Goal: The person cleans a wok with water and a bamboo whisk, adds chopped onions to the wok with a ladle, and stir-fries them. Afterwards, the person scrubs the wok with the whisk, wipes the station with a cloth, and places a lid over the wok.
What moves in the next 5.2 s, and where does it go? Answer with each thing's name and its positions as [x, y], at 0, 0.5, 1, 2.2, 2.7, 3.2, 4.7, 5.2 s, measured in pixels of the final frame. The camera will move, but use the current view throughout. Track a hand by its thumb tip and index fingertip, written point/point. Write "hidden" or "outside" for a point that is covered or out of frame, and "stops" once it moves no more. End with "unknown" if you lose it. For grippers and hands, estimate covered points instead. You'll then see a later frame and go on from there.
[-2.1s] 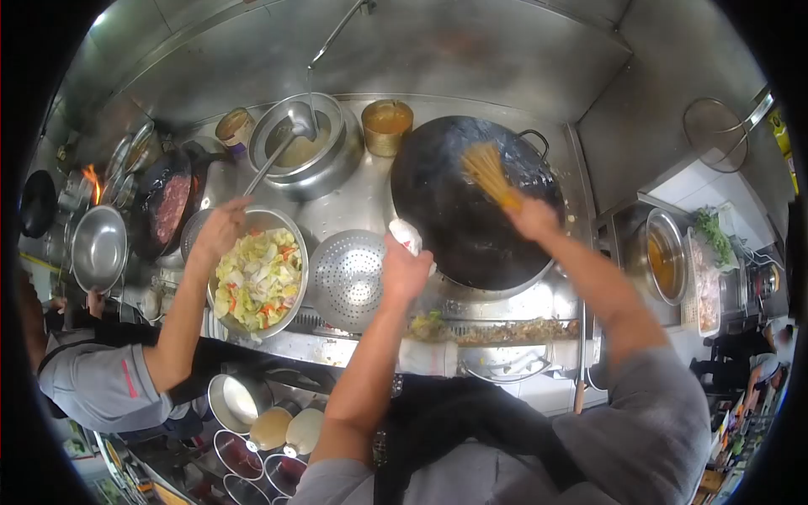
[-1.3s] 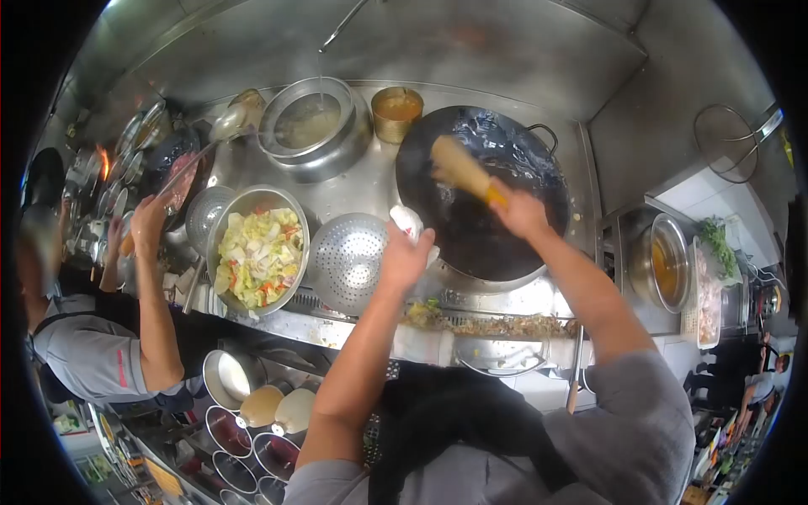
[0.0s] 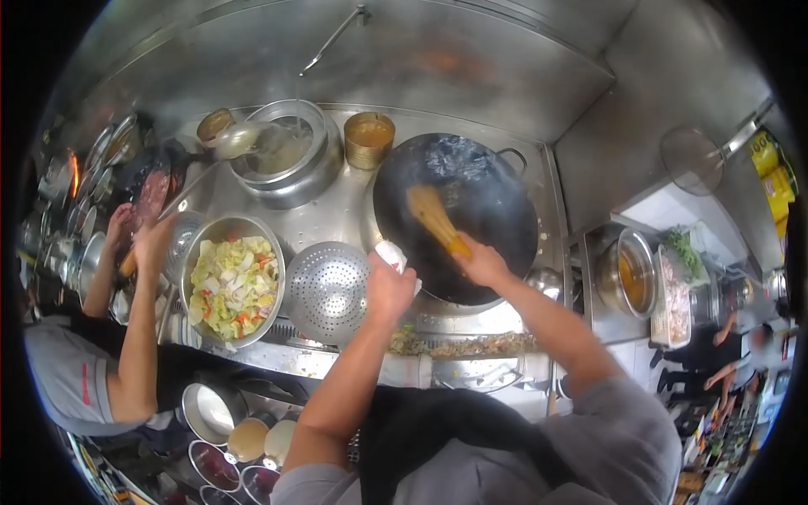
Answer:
black wok: [456, 218] [455, 217] [455, 219] [455, 221] [457, 220] [457, 218] [503, 213] [460, 216]
bamboo whisk: [438, 222] [465, 202] [507, 220] [458, 172] [515, 202] [522, 225] [551, 286] [593, 246]
white cloth: [393, 258] [389, 257] [393, 259] [384, 252] [390, 253] [390, 251] [552, 269] [420, 268]
left hand: [408, 270]/[382, 261] [409, 266]/[381, 254] [411, 270]/[384, 257] [403, 265]/[385, 250] [406, 264]/[380, 253] [404, 262]/[381, 254] [548, 292]/[542, 263] [435, 291]/[400, 259]
right hand: [460, 255]/[464, 237] [477, 235]/[485, 213] [529, 236]/[526, 221] [470, 208]/[480, 189] [537, 230]/[537, 209] [545, 246]/[540, 222] [585, 309]/[575, 302] [610, 280]/[603, 270]

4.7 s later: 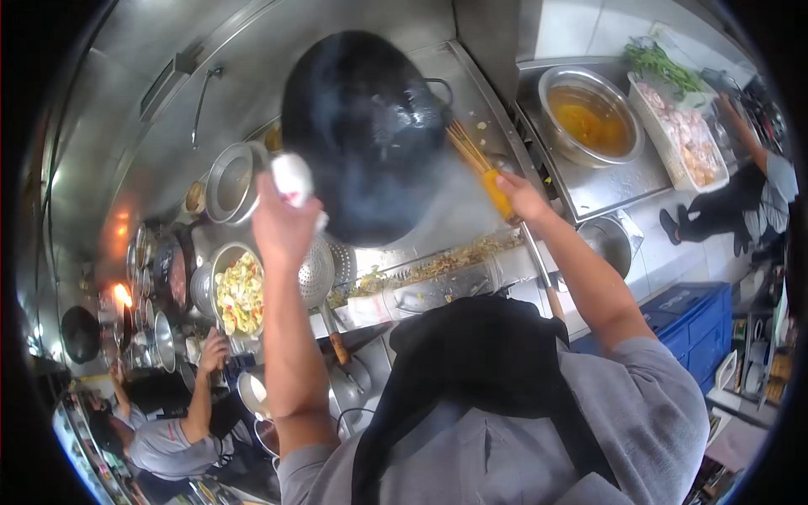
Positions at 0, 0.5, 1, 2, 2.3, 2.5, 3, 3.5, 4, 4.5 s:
black wok: [364, 136] [350, 158] [372, 153] [376, 151] [372, 150] [380, 146] [366, 155] stops
bamboo whisk: [482, 172] [484, 111] [381, 77] [409, 55] [332, 193] [420, 66] [382, 161] [510, 216] [508, 238] [506, 242]
white cloth: [293, 179] [267, 226] [354, 230] [352, 232] [346, 233] [358, 227] [345, 258] [372, 290] [368, 308] [368, 308]
left hand: [309, 197]/[282, 181] [283, 236]/[262, 226] [364, 228]/[355, 229] [358, 228]/[359, 225] [357, 230]/[357, 223] [364, 226]/[363, 230] [357, 270]/[369, 270] [381, 312]/[360, 296] [388, 333]/[362, 326] [431, 417]/[423, 412]
right hand: [499, 179]/[496, 177] [495, 133]/[494, 126] [362, 113]/[381, 91] [409, 88]/[423, 70] [337, 216]/[326, 189] [434, 96]/[429, 71] [384, 185]/[368, 174] [524, 261]/[533, 227] [531, 260]/[528, 234] [526, 333]/[521, 312]

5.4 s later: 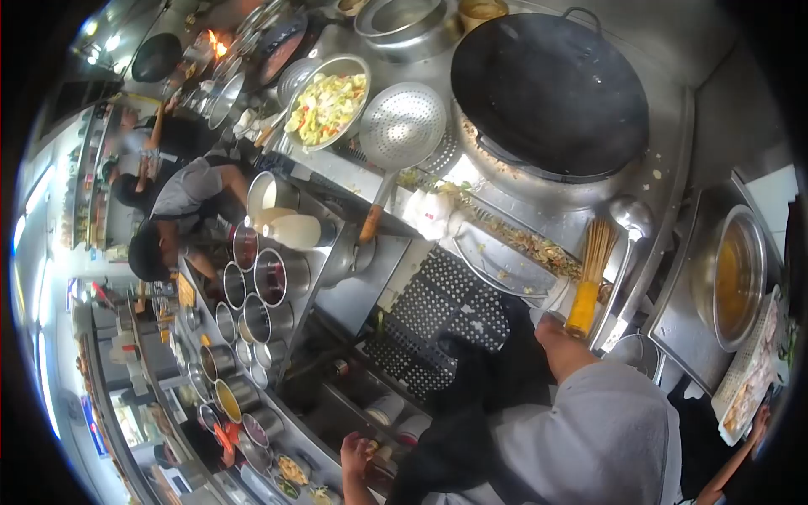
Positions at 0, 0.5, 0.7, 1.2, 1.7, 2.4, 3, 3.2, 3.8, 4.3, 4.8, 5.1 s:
long steel ladle: [621, 271] hidden hidden hidden hidden [663, 350] [717, 367] [735, 344] [598, 186] [580, 147] [515, 145] [293, 320]
left hand: [363, 441]/[358, 434] [357, 437]/[357, 432] [342, 431]/[336, 423] [384, 470]/[380, 467] [401, 466]/[402, 466] [322, 345]/[319, 333] [358, 365]/[362, 361] [354, 372]/[357, 367] [348, 370]/[346, 359] [362, 362]/[365, 364] [327, 413]/[327, 405] [287, 418]/[283, 412]
right hand: [540, 324]/[545, 313] [533, 331]/[543, 320] [510, 322]/[513, 311] [487, 332]/[493, 326] [535, 330]/[541, 332] [566, 458]/[583, 442] [659, 450]/[692, 427] [656, 473]/[695, 440] [580, 310]/[610, 271] [599, 263]/[607, 224] [508, 308]/[517, 261] [341, 405]/[330, 384]

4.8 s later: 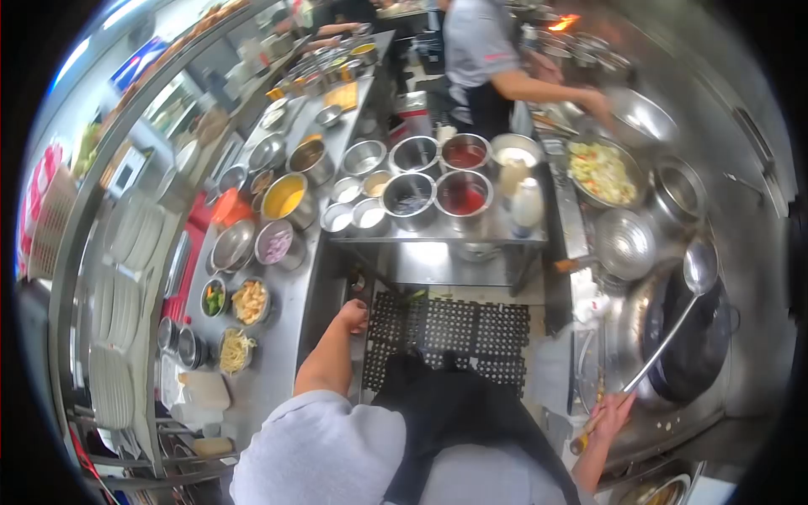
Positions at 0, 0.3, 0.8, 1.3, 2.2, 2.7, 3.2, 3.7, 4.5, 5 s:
long steel ladle: [669, 335] [444, 240] [286, 245] [278, 245] [295, 236] [681, 358] [710, 377] [695, 378] [689, 375] [696, 351]
scoop of chopped red onions: hidden hidden [302, 254] [296, 252] [292, 226] [695, 248] [685, 325] [685, 325] [691, 318] [694, 319]
left hand: [366, 313]/[370, 307] [320, 272]/[320, 263] [266, 259]/[268, 262] [258, 250]/[255, 256] [274, 251]/[286, 246] [585, 237]/[605, 248] [562, 338]/[560, 337] [491, 302]/[489, 299] [525, 334]/[524, 334] [550, 272]/[550, 277]
right hand: [607, 397]/[630, 381] [451, 338]/[457, 315] [335, 272]/[312, 252] [300, 264]/[308, 249] [323, 285]/[325, 271] [604, 455]/[629, 417] [659, 414]/[687, 409] [649, 402]/[673, 402] [639, 419]/[664, 413] [660, 380]/[680, 378]

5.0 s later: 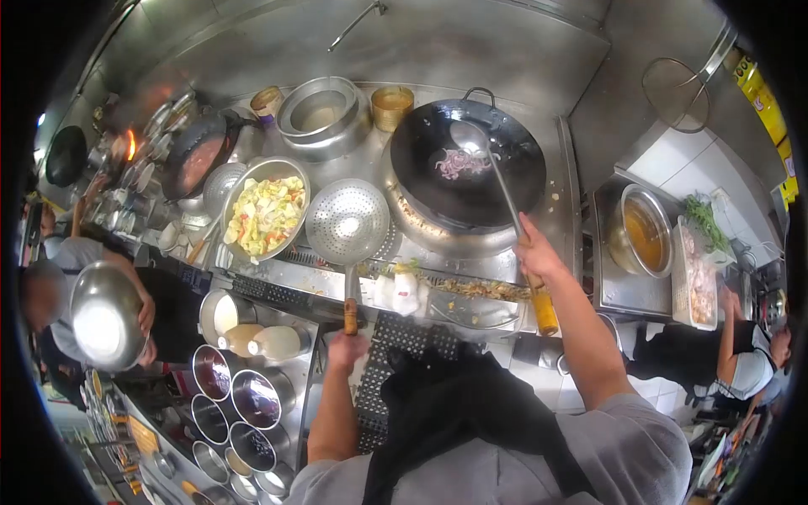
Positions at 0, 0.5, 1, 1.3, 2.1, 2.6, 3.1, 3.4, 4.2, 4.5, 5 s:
long steel ladle: [502, 187] [501, 190] [499, 203] [505, 197] [453, 208] [482, 220] [474, 207] [491, 192] [501, 212] [464, 230] [513, 183]
perforated steel strainer with wooden handle: [347, 221] [348, 222] [339, 165] [350, 165] [359, 209] [366, 214] [364, 215] [366, 225] [377, 218] [376, 221] [361, 221]
scoop of chopped red onions: [461, 164] [444, 169] [444, 169] [444, 169] [353, 218] [370, 225] [374, 229] [376, 238] [385, 233] [387, 231] [368, 232]
left hand: [353, 331]/[358, 329] [361, 306]/[359, 306] [345, 236]/[338, 231] [346, 246]/[339, 235] [351, 309]/[347, 297] [371, 317]/[362, 309] [374, 319]/[366, 310] [377, 327]/[369, 319] [388, 320]/[381, 311] [390, 318]/[383, 307] [368, 308]/[366, 298]
right hand: [517, 250]/[524, 215] [502, 262]/[520, 229] [501, 274]/[511, 244] [498, 267]/[512, 235] [478, 317]/[490, 267] [502, 303]/[508, 260] [496, 289]/[500, 244] [497, 254]/[505, 217] [511, 285]/[518, 245] [508, 326]/[503, 276] [522, 246]/[529, 209]

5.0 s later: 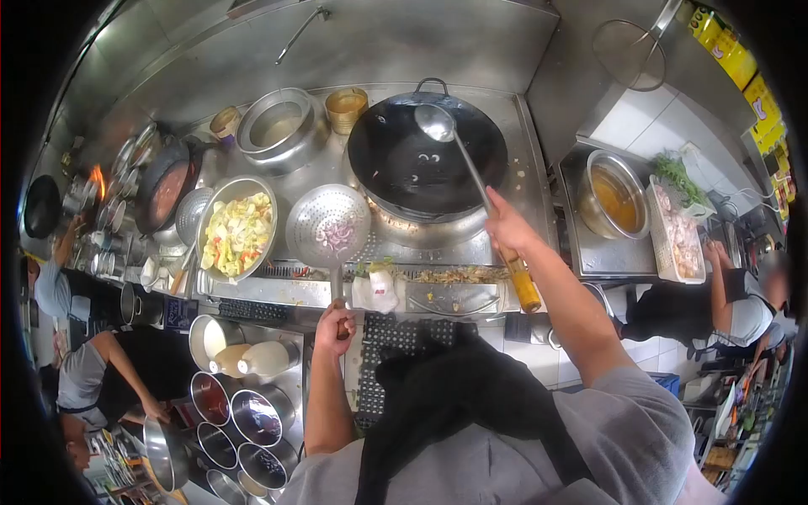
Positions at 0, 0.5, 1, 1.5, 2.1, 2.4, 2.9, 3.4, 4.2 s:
long steel ladle: [470, 165] [443, 160] [451, 150] [470, 160] [368, 119] [283, 121] [256, 127] [412, 137] [504, 188]
perforated steel strainer with wooden handle: [328, 226] [315, 236] stops
scoop of chopped red onions: [337, 236] [322, 245] stops
left hand: [346, 311]/[342, 301] [321, 333]/[320, 330] [341, 351]/[337, 350] [344, 375]/[343, 372] [367, 399]/[365, 388] [339, 411]/[336, 399] [331, 375]/[332, 373] [376, 307]/[366, 284] [391, 295]/[371, 278]
right hand: [487, 226]/[490, 189] [467, 225]/[467, 187] [479, 219]/[476, 182] [497, 220]/[494, 186] [384, 148]/[383, 126] [288, 155]/[290, 139] [280, 127]/[279, 133] [452, 150]/[453, 154] [524, 240]/[521, 211]

